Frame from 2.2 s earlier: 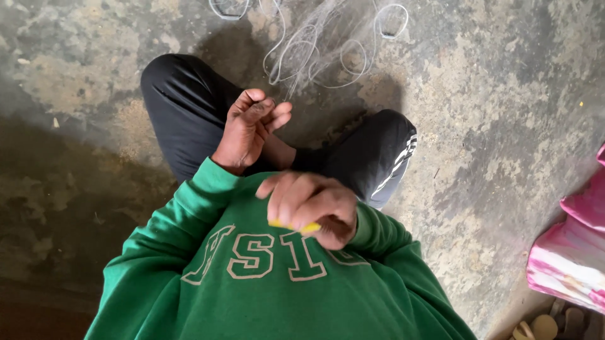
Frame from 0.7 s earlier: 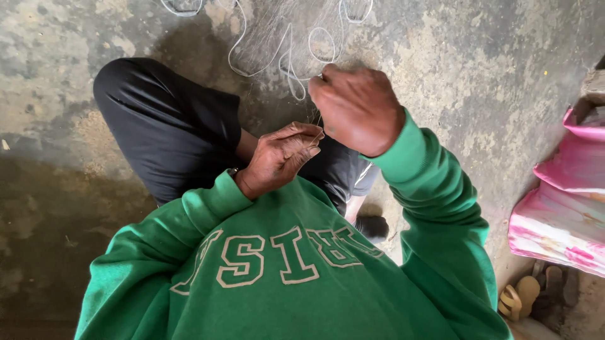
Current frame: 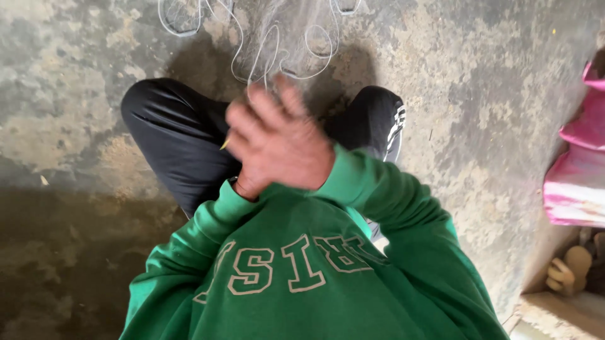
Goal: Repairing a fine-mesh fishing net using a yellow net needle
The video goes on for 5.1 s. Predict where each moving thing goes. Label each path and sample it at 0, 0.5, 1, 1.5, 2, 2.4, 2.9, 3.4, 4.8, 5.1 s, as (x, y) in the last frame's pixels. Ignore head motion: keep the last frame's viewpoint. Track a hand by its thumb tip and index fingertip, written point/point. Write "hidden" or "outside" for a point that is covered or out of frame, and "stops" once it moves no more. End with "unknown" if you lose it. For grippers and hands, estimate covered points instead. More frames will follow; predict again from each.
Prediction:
yellow net needle: (226, 144) (110, 220) (175, 304) (321, 184) (332, 163) (216, 249) (192, 244) (198, 254) hidden (278, 105)
fine-mesh fishing net with cord: (288, 38) (286, 59) (274, 68) (333, 106) (322, 63) (280, 41) (282, 46) (273, 53) (274, 44) (275, 45)
left hand: (291, 135)/(300, 140) (250, 125)/(258, 121) (209, 131)/(225, 122) (279, 182)/(286, 175) (289, 143)/(299, 141) (259, 114)/(262, 107) (261, 112)/(263, 102) (256, 115)/(257, 105) (255, 100)/(267, 112) (258, 96)/(273, 113)
right hand: (235, 130)/(243, 130) (128, 203)/(130, 212) (211, 264)/(195, 280) (323, 180)/(326, 180) (325, 162)/(323, 158) (223, 235)/(217, 236) (195, 231)/(196, 235) (201, 250)/(195, 249) (271, 171)/(254, 173) (287, 102)/(287, 107)

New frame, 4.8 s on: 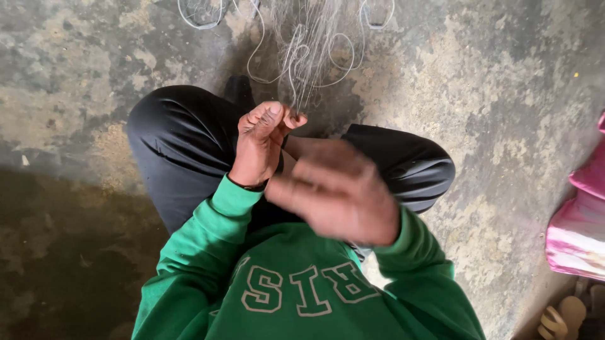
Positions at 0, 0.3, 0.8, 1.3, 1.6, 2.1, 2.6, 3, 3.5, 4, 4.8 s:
yellow net needle: hidden (303, 117) (296, 112) (335, 122) (377, 103) (347, 192) (360, 131) (380, 118) (314, 144) (250, 170) (320, 138)
fine-mesh fishing net with cord: (307, 49) (306, 51) (304, 45) (298, 54) (304, 55) (303, 63) (312, 72) (317, 85) (316, 86) (315, 77) (314, 71)
left hand: (276, 108)/(287, 122) (279, 104)/(292, 123) (282, 102)/(297, 122) (292, 99)/(303, 125) (290, 96)/(300, 123) (321, 144)/(324, 132) (355, 161)/(364, 153) (380, 167)/(384, 158) (379, 168)/(385, 158) (353, 155)/(356, 165) (300, 127)/(324, 145)
right hand: (286, 191)/(268, 192) (313, 115)/(311, 120) (296, 112)/(295, 101) (346, 118)/(342, 112) (364, 103)/(366, 95) (339, 187)/(326, 188) (371, 135)/(353, 127) (404, 103)/(402, 110) (380, 114)/(383, 119) (280, 153)/(270, 152) (324, 137)/(321, 138)

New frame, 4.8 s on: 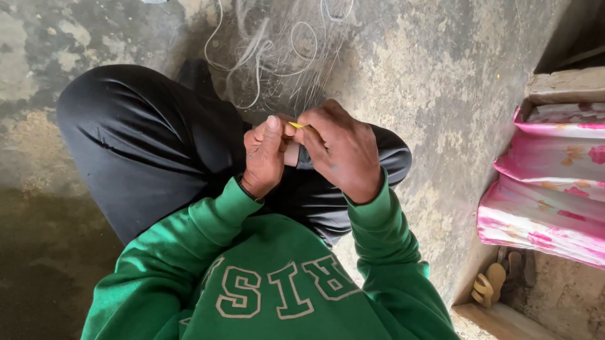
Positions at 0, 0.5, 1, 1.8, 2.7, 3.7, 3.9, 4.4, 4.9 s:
yellow net needle: (297, 126) (298, 123) (241, 96) (142, 173) (161, 195) (147, 230) (182, 230) (261, 89) (269, 81)
fine-mesh fishing net with cord: (288, 55) (285, 51) (281, 39) (273, 45) (269, 42) (272, 41) (265, 37) (256, 34) (260, 28)
left hand: (274, 114)/(299, 133) (276, 106)/(292, 129) (264, 116)/(262, 128) (241, 91)/(273, 100) (229, 91)/(257, 102) (262, 104)/(273, 102) (238, 89)/(268, 105) (244, 84)/(269, 107) (260, 79)/(284, 100)
right hand: (301, 124)/(298, 126) (282, 116)/(281, 108) (245, 94)/(244, 90) (166, 163)/(153, 166) (162, 195)/(161, 197) (151, 222)/(152, 230) (198, 205)/(197, 219) (273, 90)/(269, 85) (278, 81)/(271, 69)

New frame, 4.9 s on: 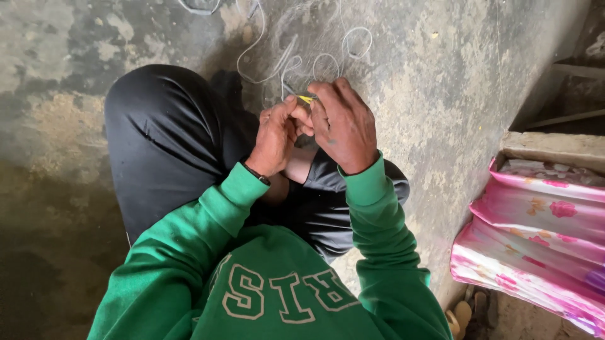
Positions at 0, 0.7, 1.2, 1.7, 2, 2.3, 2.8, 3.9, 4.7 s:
yellow net needle: (308, 99) (321, 105) (311, 91) (267, 107) (225, 121) (221, 222) (324, 219) (395, 191) (359, 168)
fine-mesh fishing net with cord: (304, 52) (304, 62) (298, 62) (301, 66) (303, 66) (310, 74) (314, 73) (370, 116) (333, 102)
left hand: (295, 96)/(313, 118) (300, 96)/(314, 119) (308, 92)/(313, 108) (306, 88)/(315, 111) (304, 104)/(309, 114) (291, 94)/(313, 123) (269, 97)/(285, 97) (317, 147)/(320, 169) (289, 168)/(293, 165)
right hand: (316, 101)/(312, 90) (325, 101)/(329, 99) (312, 89)/(310, 85) unknown

